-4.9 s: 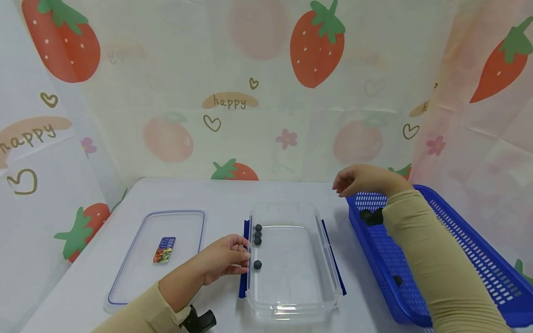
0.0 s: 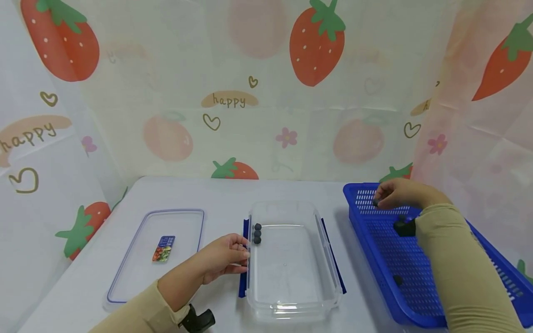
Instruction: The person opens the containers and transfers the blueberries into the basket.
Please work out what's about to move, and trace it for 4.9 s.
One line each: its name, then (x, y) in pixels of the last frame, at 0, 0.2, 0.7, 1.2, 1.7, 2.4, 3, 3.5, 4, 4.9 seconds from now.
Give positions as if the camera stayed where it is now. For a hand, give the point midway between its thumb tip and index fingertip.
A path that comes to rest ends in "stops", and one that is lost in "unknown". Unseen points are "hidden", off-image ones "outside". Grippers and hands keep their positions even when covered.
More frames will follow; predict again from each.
dark blueberry: (257, 240) (257, 240) (257, 240) (257, 240) (257, 240) (257, 240) (257, 240) (257, 242) (259, 245) (266, 216)
right hand: (367, 202) (369, 203) (367, 196) (327, 184) (288, 190) (259, 218) (257, 230) (257, 237) (257, 239) (266, 214)

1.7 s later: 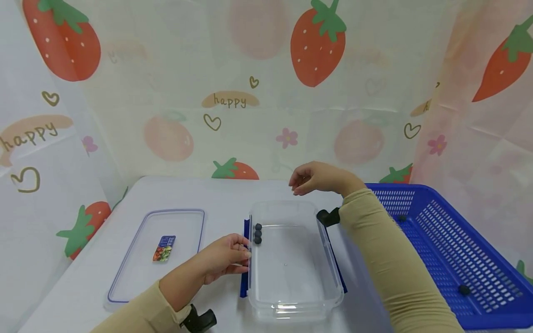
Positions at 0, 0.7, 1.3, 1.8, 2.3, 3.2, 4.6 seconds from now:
dark blueberry: (257, 240) (257, 240) (257, 240) (258, 241) (259, 244) (267, 216) (370, 185)
right hand: (289, 190) (259, 218) (257, 230) (258, 236) (258, 239) (266, 214) (359, 188)

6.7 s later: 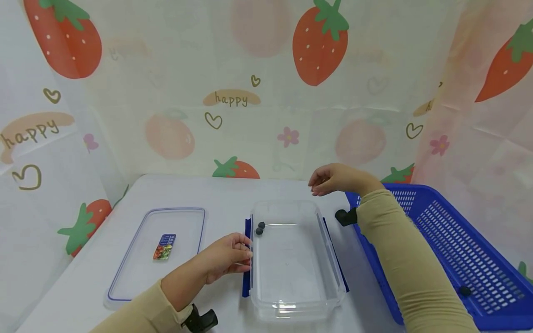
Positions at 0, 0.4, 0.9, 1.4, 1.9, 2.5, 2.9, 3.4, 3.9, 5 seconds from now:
dark blueberry: (259, 231) (259, 231) (259, 231) (259, 231) (259, 235) (258, 238) (260, 226) (271, 203) (319, 182) (385, 201)
right hand: (306, 189) (275, 201) (259, 218) (260, 225) (259, 231) (258, 232) (260, 221) (270, 202) (314, 183) (375, 201)

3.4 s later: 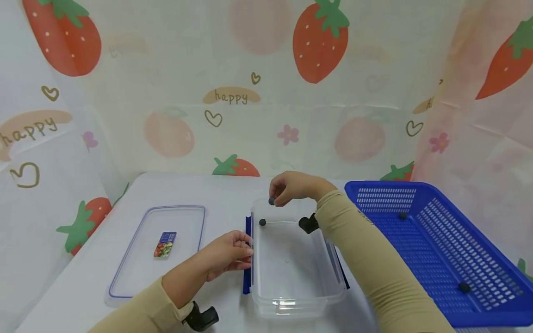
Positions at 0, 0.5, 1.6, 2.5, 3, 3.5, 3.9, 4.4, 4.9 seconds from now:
dark blueberry: (272, 201) (319, 180) (385, 199) hidden hidden hidden hidden hidden hidden
right hand: (271, 200) (314, 181) (375, 199) (354, 180) (311, 176) (281, 191) (265, 206) (262, 221) (264, 226)

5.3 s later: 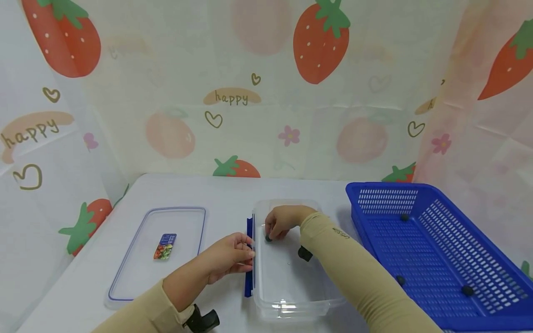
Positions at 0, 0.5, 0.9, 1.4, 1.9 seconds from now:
dark blueberry: (268, 238) (270, 240) (268, 229) (287, 199) hidden
right hand: (266, 232) (267, 235) (267, 225) (286, 198) unknown

